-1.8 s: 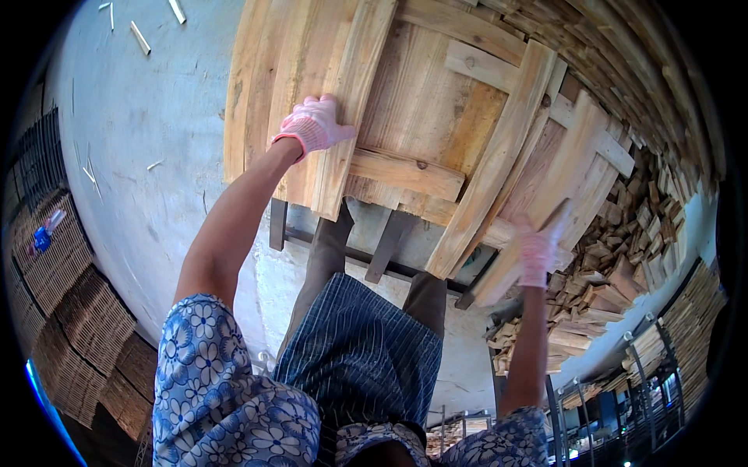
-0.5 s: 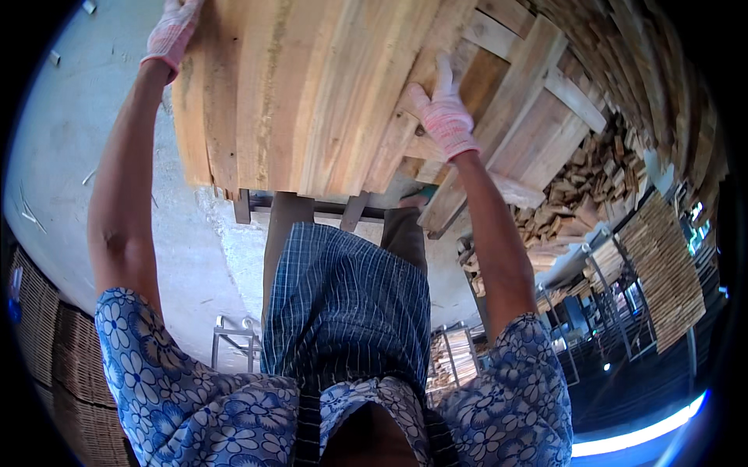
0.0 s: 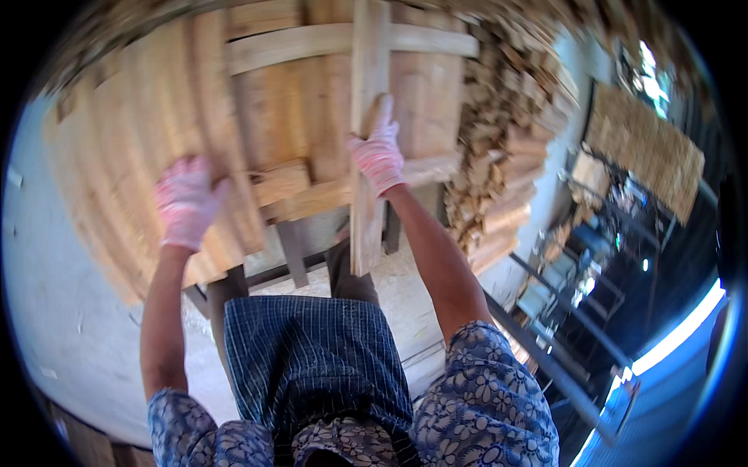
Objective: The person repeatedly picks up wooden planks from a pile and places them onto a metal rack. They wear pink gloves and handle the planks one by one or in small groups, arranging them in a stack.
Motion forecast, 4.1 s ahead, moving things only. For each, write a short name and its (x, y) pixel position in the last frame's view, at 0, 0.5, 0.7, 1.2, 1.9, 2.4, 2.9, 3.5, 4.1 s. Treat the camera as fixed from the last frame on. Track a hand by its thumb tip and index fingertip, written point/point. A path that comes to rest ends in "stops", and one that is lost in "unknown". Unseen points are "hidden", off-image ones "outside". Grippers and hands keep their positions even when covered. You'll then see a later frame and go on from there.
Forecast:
long pale wooden plank: (369, 134) (405, 140) (423, 139) stops
bundle of yellowish wooden planks: hidden hidden (534, 195) (534, 195) (512, 230) (516, 233) (505, 256) (524, 238) (312, 255)
bundle of golden brown wooden planks: hidden (493, 224) (493, 224) (493, 224) (493, 224) (493, 235) (472, 258) (506, 237) (348, 148)
left hand: (219, 184)/(197, 165) (160, 177)/(146, 152) (325, 176)/(314, 153) (477, 244)/(492, 230) (469, 228)/(469, 210) (475, 243)/(464, 214) (472, 280)/(458, 241) (497, 272)/(496, 227) (320, 304)/(244, 266)
right hand: (353, 137)/(397, 97) (380, 134)/(409, 106) (434, 189)/(440, 171) (467, 262)/(474, 273) (477, 261)/(482, 262) (483, 231)/(487, 238) (475, 273)/(458, 257) (501, 268)/(485, 244) (360, 236)/(382, 178)

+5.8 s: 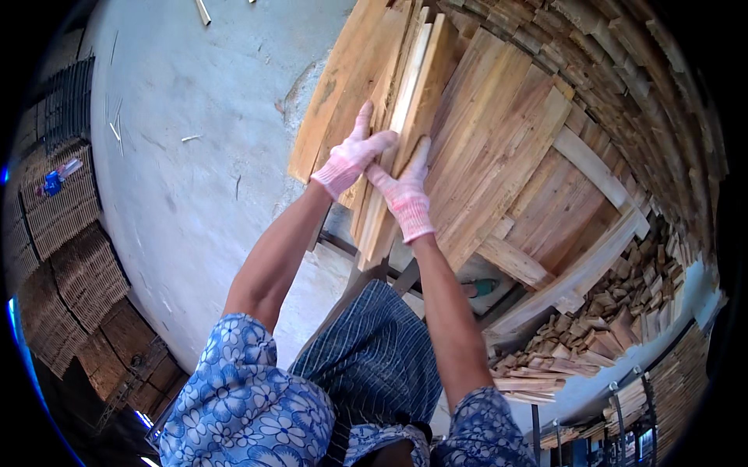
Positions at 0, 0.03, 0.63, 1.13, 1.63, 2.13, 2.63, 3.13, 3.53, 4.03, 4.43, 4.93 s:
long pale wooden plank: (573, 278) (573, 278) (573, 278) (573, 278) (573, 278) (573, 278) (584, 267) (548, 236) (538, 223) (537, 229) (542, 234) (538, 222)
bundle of yellowish wooden planks: (380, 117) (385, 119) (458, 135) (444, 133) (553, 200) (544, 205) (544, 205) hidden hidden hidden hidden hidden
bundle of golden brown wooden planks: (409, 134) (413, 140) (545, 199) (535, 178) (576, 221) (557, 203) (565, 217) stops
left hand: (398, 137)/(368, 105) (389, 131)/(364, 107) (460, 184)/(454, 140) (451, 173)/(441, 131) (545, 230)/(549, 199) (496, 217)/(480, 176) (484, 187)/(476, 151) (554, 250)/(559, 211) (551, 233)/(538, 190) (537, 236)/(528, 207) (545, 243)/(536, 213) (542, 228)/(530, 201)
right hand: (379, 170)/(432, 145) (373, 171)/(429, 148) (516, 217)/(560, 213) (519, 176)/(560, 172) (558, 217)/(587, 213) (546, 200)/(562, 191) (522, 312)/(535, 303) (495, 370)/(488, 380) (527, 378)/(523, 391) (588, 345)/(580, 354) (561, 357)/(546, 361) (565, 349)/(551, 340)

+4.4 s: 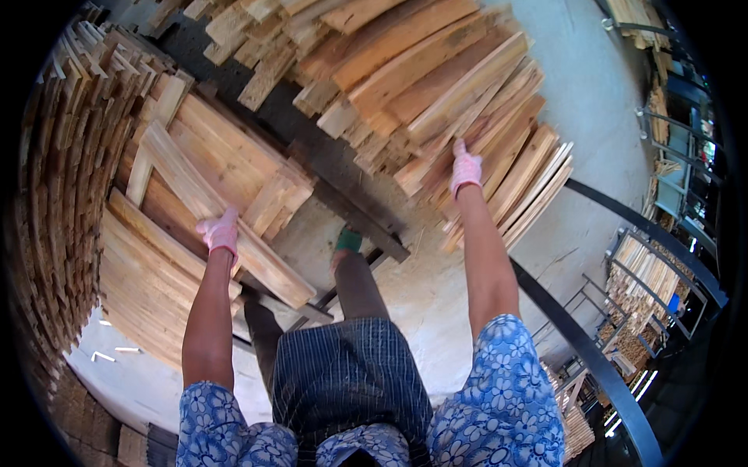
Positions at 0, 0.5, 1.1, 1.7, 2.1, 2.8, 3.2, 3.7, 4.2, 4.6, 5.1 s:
long pale wooden plank: (222, 216) (216, 218) (224, 215) (181, 298) (176, 330) (175, 354) (241, 352) (238, 346) (231, 360) (223, 347) (216, 343)
reddish streaked wooden plank: (473, 131) (465, 141) (479, 180) (260, 204) (163, 255) (168, 283) (143, 292) (106, 302) (112, 284) (105, 284) (105, 284)
light tan wooden plank: hidden (485, 101) (475, 143) (210, 206) (171, 287) hidden hidden hidden hidden hidden hidden
left hand: (234, 208)/(206, 223) (223, 209)/(198, 229) (231, 201)/(201, 220) (204, 296)/(200, 288) (178, 314)/(182, 327) (183, 343)/(188, 339) (247, 344)/(255, 333) (242, 338)/(247, 324) (235, 356)/(241, 343) (226, 342)/(231, 334) (211, 342)/(224, 332)
right hand: (456, 138)/(472, 154) (425, 143)/(423, 152) (445, 187)/(436, 185) (290, 343)/(301, 310) (243, 301)/(223, 275) (186, 295)/(163, 282) (163, 298)/(141, 291) (112, 299)/(102, 305) (117, 282)/(107, 287) (140, 334)/(136, 328) (138, 329)/(133, 326)

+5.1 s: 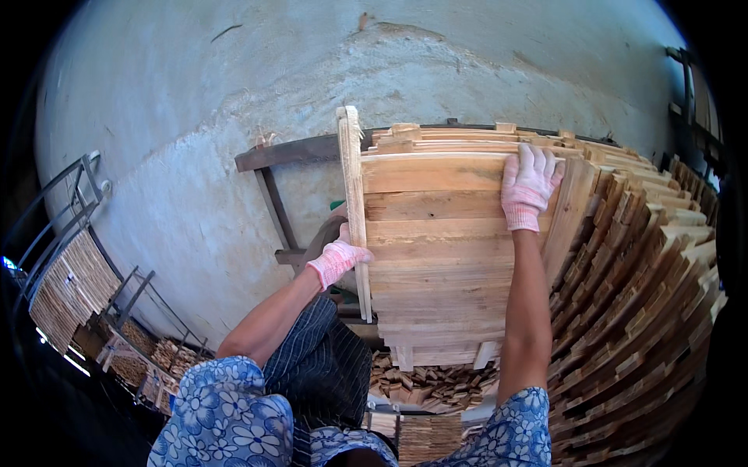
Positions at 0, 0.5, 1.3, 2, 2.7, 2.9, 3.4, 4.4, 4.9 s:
long pale wooden plank: (354, 214) (347, 216) (394, 229) (405, 273) (420, 308) stops
bundle of tan and pinkish wooden planks: hidden hidden hidden hidden (344, 384) (344, 384) (334, 383) (342, 397) (370, 396)
left hand: (370, 254)/(356, 231) (361, 267)/(354, 231) (421, 263)/(383, 252) (414, 215)/(403, 211) (340, 376)/(347, 363) (335, 372)/(350, 362) (323, 364)/(345, 357) (333, 397)/(338, 377) (332, 399)/(346, 377)
right hand: (508, 157)/(521, 146) (501, 157)/(516, 146) (452, 260)/(483, 243) (403, 283)/(422, 268) (315, 373)/(309, 378) (324, 371)/(310, 378) (312, 372)/(300, 371) (325, 394)/(321, 381) (339, 406)/(340, 393)

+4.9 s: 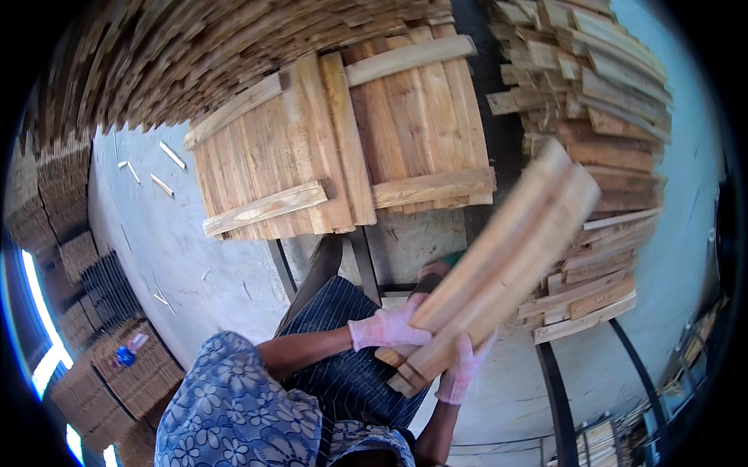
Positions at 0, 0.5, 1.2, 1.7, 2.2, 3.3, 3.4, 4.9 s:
bundle of tan and pinkish wooden planks: (491, 269) (421, 130) (426, 131) (457, 136) (408, 128) (407, 137) stops
bundle of pale knotty wooden planks: hidden hidden hidden hidden hidden (574, 291) (574, 291) (549, 300)
left hand: (431, 337)/(429, 296) (409, 182)/(376, 155) (369, 154)/(341, 131) (344, 131)/(321, 126) (354, 135)/(324, 128) (420, 216)/(417, 198) (489, 288)/(489, 269) (492, 293)/(481, 296)
right hand: (465, 336)/(490, 319) (464, 171)/(485, 151) (464, 141)/(492, 103) (481, 144)/(519, 128) (413, 109)/(449, 87) (526, 251)/(541, 240) (557, 308)/(565, 313) (533, 316)/(533, 324)

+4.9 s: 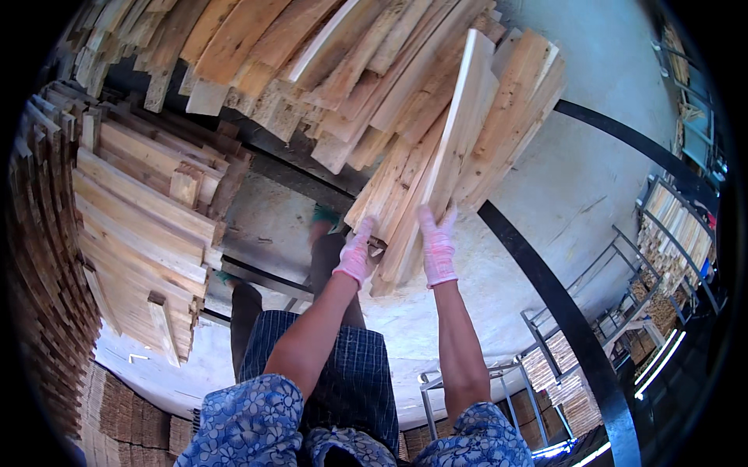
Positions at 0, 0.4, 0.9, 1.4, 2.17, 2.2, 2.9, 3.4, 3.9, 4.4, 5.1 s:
bundle of pale knotty wooden planks: (427, 169) (417, 178) (389, 290) (349, 348) (128, 340) (130, 337) (146, 322) (129, 319) (133, 225) (127, 262) (134, 197)
left hand: (367, 216)/(368, 223) (381, 190)/(363, 179) (363, 331)/(359, 302) (336, 395)/(328, 346) (173, 345)/(176, 339) (174, 342)/(176, 337) (182, 340)/(178, 340) (176, 360)/(173, 356) (175, 263)/(169, 269) (161, 277)/(173, 261) (179, 238)/(158, 234)
right hand: (423, 206)/(451, 200) (431, 205)/(424, 195) (427, 303)/(401, 293) (400, 369)/(382, 345) (154, 342)/(139, 307) (157, 338)/(141, 304) (192, 323)/(170, 301) (177, 282)/(158, 237) (165, 189)/(156, 137) (127, 251)/(117, 198) (168, 154)/(158, 102)

